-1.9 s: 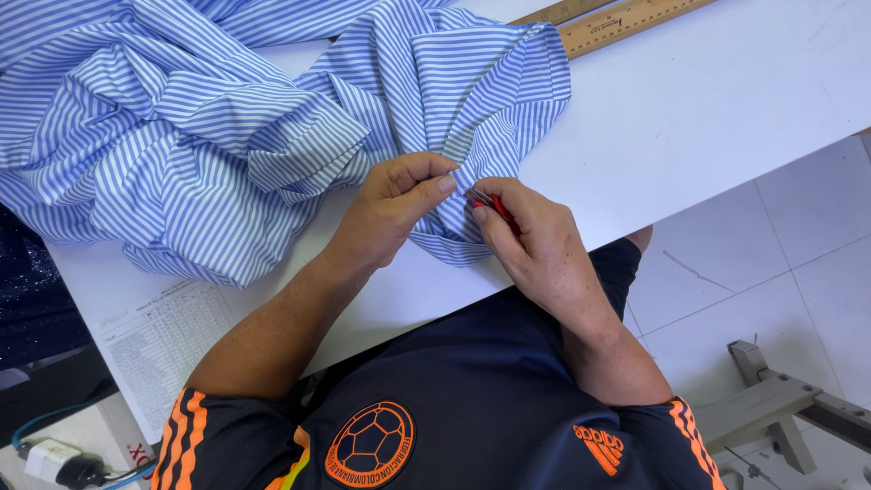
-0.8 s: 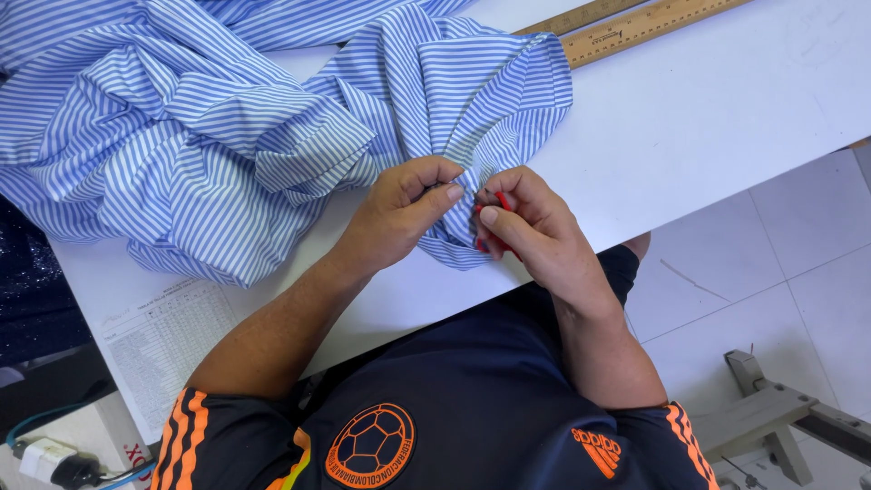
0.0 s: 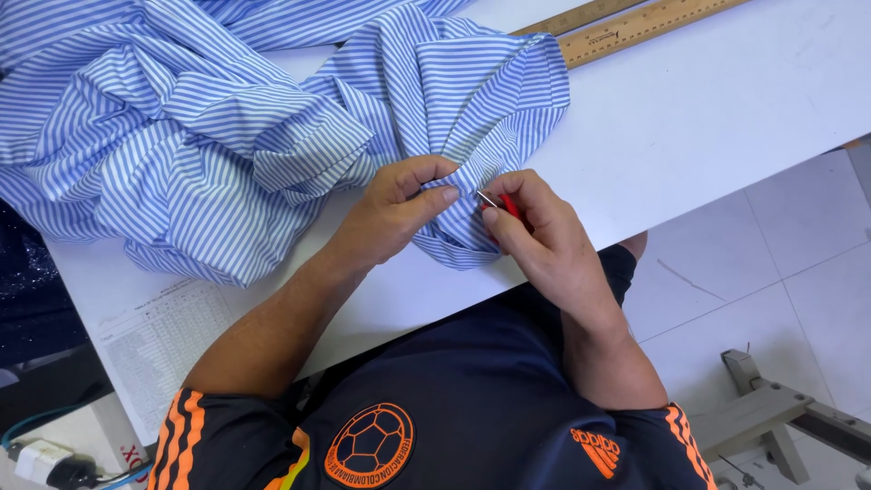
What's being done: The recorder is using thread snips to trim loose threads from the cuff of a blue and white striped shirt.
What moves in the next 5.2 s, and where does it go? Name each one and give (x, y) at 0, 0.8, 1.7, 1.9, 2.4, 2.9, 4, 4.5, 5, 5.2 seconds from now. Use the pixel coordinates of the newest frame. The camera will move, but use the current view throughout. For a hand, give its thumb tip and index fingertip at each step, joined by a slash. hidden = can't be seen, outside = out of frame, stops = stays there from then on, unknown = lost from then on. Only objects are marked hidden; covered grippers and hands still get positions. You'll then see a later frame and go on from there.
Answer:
left hand: (456, 192)/(472, 189) (457, 188)/(474, 189) (461, 198)/(462, 206) (465, 201)/(464, 209) (456, 198)/(471, 193) (457, 198)/(479, 186) (456, 198)/(473, 199) stops
right hand: (490, 211)/(485, 199) (487, 205)/(481, 193) (484, 216)/(484, 196) (488, 215)/(488, 194) (506, 199)/(504, 185) (484, 207)/(484, 193) stops

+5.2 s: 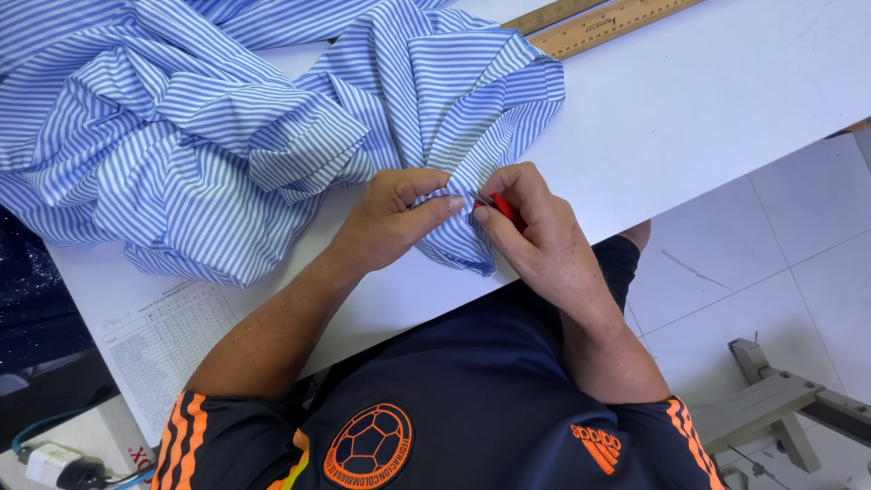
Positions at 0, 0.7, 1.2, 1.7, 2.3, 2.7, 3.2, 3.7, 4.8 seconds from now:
red thread snips: (498, 204) (498, 204) (495, 218) (492, 216) (502, 219) (515, 205) (672, 68) hidden (514, 167)
blue and white striped shirt: (278, 129) (277, 130) (280, 131) (278, 130) (281, 126) (281, 127) (289, 140) (299, 145) (284, 136)
left hand: (455, 196)/(474, 204) (455, 197)/(474, 203) (458, 196)/(472, 205) (459, 202)/(451, 218) (458, 194)/(450, 198) (459, 194)/(456, 197) (457, 196)/(428, 215) (436, 197)/(453, 194) (439, 188)/(447, 185)
right hand: (482, 211)/(488, 194) (484, 210)/(487, 195) (500, 196)/(483, 184) (490, 205)/(479, 184) (455, 211)/(470, 194) (485, 195)/(483, 206) (644, 55)/(663, 92) (666, 36)/(672, 33) (499, 173)/(503, 155)

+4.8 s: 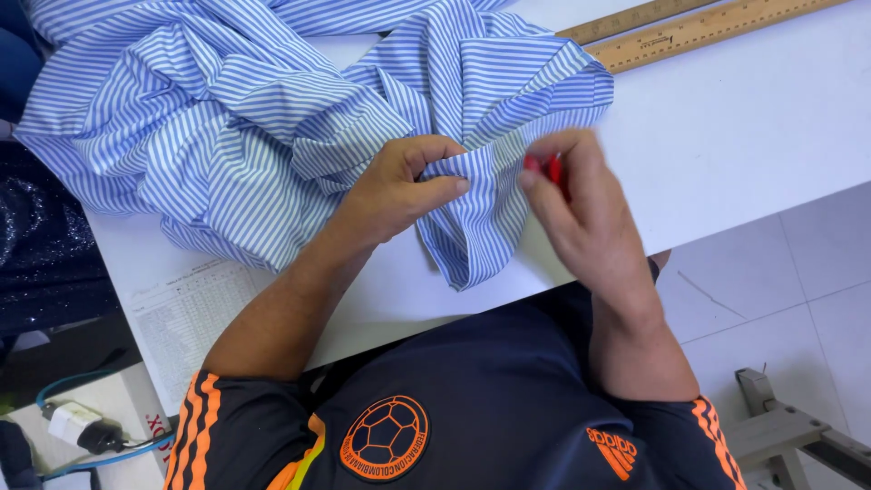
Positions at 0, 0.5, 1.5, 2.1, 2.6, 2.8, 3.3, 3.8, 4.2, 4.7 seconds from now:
red thread snips: (547, 169) (509, 202) (512, 202) (511, 201) (514, 204) (513, 204) (512, 205) (525, 204) (515, 205) (514, 205)
left hand: (469, 186)/(476, 183) (475, 190)/(487, 177) (472, 194)/(492, 179) (472, 195)/(488, 189) (471, 191)/(497, 179) (475, 191)/(499, 181) (475, 193)/(491, 191) (470, 192)/(494, 186) stops
right hand: (531, 174)/(536, 156) (488, 205)/(491, 190) (490, 202)/(496, 183) (492, 211)/(491, 193) (496, 205)/(497, 187) (495, 207)/(496, 189) (493, 211)/(501, 188) (504, 204)/(515, 180) (494, 210)/(502, 189) (494, 210)/(502, 189)

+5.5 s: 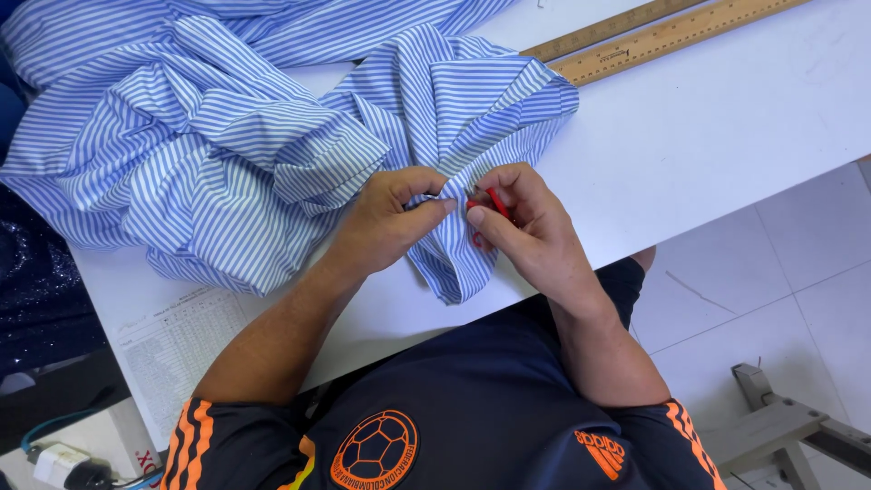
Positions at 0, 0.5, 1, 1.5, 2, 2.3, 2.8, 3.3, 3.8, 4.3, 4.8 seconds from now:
red thread snips: (493, 206) (495, 207) (492, 207) (492, 208) (494, 209) (491, 211) (493, 215) (511, 224) (494, 206) stops
left hand: (455, 201)/(463, 205) (452, 199)/(471, 185) (452, 198)/(472, 183) (457, 202)/(474, 190) (459, 199)/(473, 192) (461, 201)/(471, 200) (460, 198)/(466, 206) (456, 195)/(479, 194) (447, 191)/(467, 176) (460, 200)/(475, 185) (454, 191)/(469, 183)
right hand: (472, 214)/(475, 188) (477, 213)/(484, 192) (473, 214)/(479, 193) (474, 211)/(480, 192) (474, 214)/(481, 194) (472, 218)/(480, 193) (480, 219)/(483, 195) (495, 213)/(498, 191) (475, 213)/(481, 195) stops

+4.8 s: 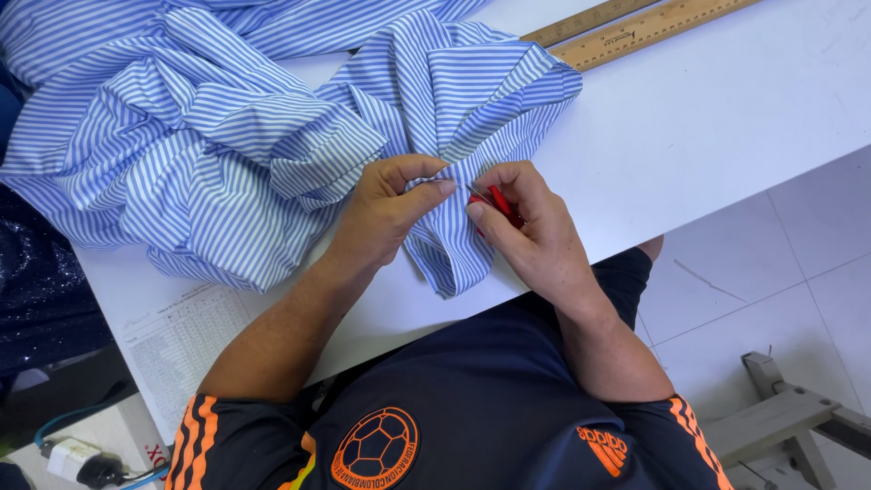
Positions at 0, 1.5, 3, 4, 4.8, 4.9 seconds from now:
red thread snips: (495, 200) (519, 169) (498, 204) (496, 210) (512, 200) (506, 198)
left hand: (455, 183)/(470, 175) (458, 192)/(465, 190) (453, 192)/(475, 183) (449, 194)/(444, 208) (452, 182)/(458, 192) (454, 186)/(465, 186)
right hand: (473, 206)/(479, 188) (486, 185)/(484, 118) (478, 211)/(481, 186) (495, 184)/(478, 166) (477, 188)/(469, 171) (472, 184)/(466, 167)

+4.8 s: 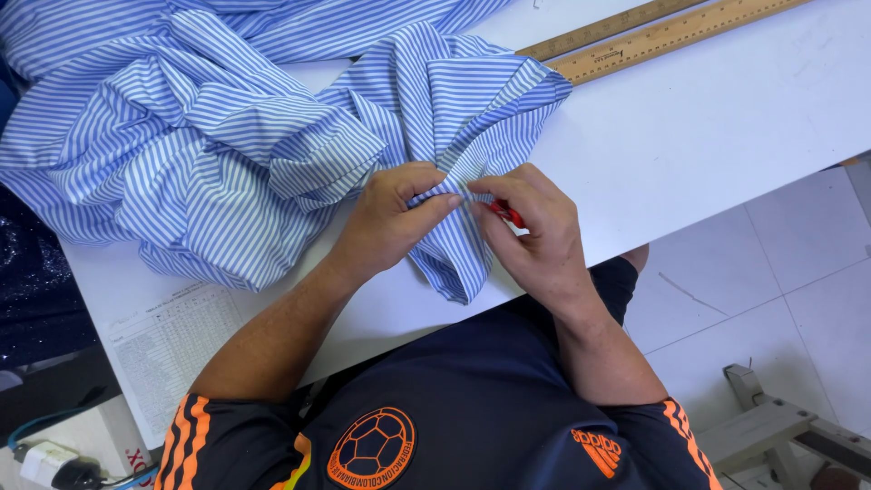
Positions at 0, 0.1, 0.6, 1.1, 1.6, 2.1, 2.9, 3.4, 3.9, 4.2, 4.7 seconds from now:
red thread snips: (508, 212) (502, 211) (490, 212) (533, 166) (508, 192) (535, 175) (525, 151) (517, 133) (540, 142) (539, 152) (487, 205)
blue and white striped shirt: (294, 142) (295, 142) (291, 144) (294, 144) (290, 147) (289, 144) (297, 141) (283, 144) (270, 143) (279, 146) (291, 147)
left hand: (449, 195)/(455, 204) (451, 199)/(462, 199) (450, 204)/(473, 182) (441, 189)/(458, 177) (441, 188)/(458, 179) (439, 183)/(452, 181) (420, 189)/(441, 189) (376, 147)/(400, 162) (434, 181)/(451, 178) (442, 180)/(456, 183) (450, 180)/(459, 189)
right hand: (474, 201)/(467, 184) (469, 197)/(464, 180) (468, 182)/(464, 182) (508, 144)/(510, 148) (469, 187)/(463, 185) (486, 175)/(489, 181) (664, 22)/outside (473, 158)/(460, 133) (500, 145)/(499, 135) (515, 153)/(527, 134) (465, 210)/(464, 186)

